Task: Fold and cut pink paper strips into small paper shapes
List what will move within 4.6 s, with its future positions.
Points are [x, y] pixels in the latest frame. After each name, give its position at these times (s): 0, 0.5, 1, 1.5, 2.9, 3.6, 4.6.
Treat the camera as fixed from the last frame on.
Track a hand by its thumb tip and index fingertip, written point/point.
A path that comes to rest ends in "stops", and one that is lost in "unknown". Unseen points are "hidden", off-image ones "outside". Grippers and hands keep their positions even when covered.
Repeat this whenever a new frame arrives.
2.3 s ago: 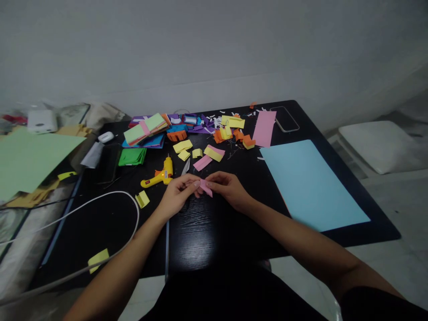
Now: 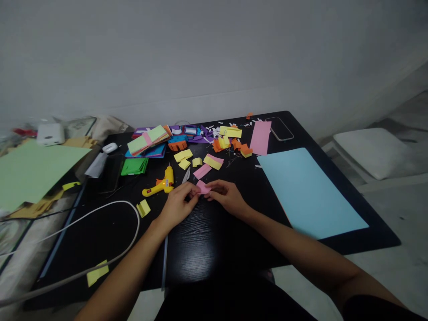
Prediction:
small folded pink paper: [203, 188] [203, 188] [203, 188] [203, 190] [205, 199] [204, 199] [200, 192]

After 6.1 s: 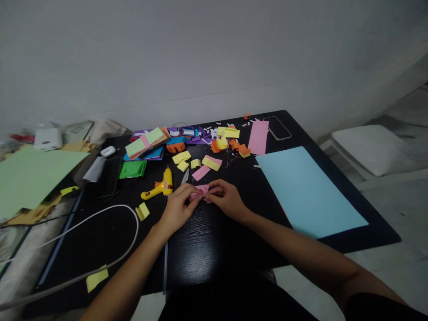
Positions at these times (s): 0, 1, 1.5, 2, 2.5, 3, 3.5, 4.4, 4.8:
right hand: [204, 196]/[208, 188] [205, 196]/[205, 189] [204, 196]/[206, 190] [204, 193]/[206, 191] [204, 193]/[212, 190] [207, 197]/[204, 193] [208, 194]/[206, 195] [206, 196]/[204, 198] [206, 197]/[203, 199]

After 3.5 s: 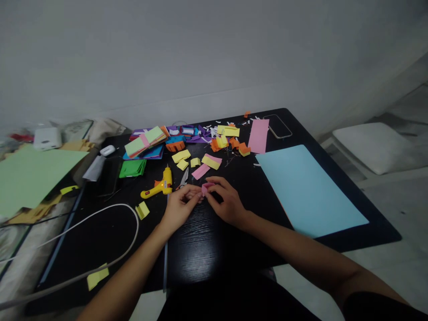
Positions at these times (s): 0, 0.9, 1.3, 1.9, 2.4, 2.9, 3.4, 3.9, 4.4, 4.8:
right hand: [208, 193]/[206, 194] [206, 195]/[203, 197] [206, 196]/[203, 197] [207, 196]/[201, 197] [206, 196]/[201, 192] [204, 198]/[200, 192] [203, 199]/[203, 193] [205, 196]/[204, 198] [206, 198]/[202, 199] [202, 198]/[206, 183]

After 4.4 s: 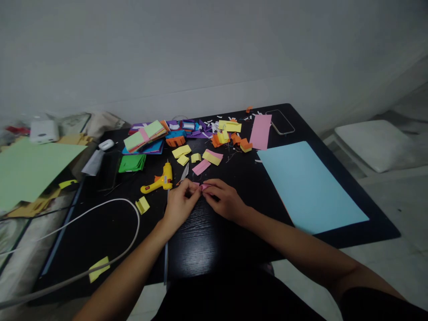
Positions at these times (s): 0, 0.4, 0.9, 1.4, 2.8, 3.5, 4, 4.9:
left hand: [201, 188]/[198, 192] [199, 186]/[196, 189] [198, 186]/[196, 186] [197, 186]/[197, 184] [205, 190]/[205, 184] [200, 191]/[203, 184] [203, 188]/[201, 181] [202, 189]/[204, 186]
right hand: [206, 194]/[202, 195] [203, 193]/[207, 179] [202, 198]/[201, 186] [200, 199]/[199, 187] [207, 185]/[207, 183] [212, 186]/[207, 183] [206, 188]/[208, 179] [206, 187]/[205, 185]

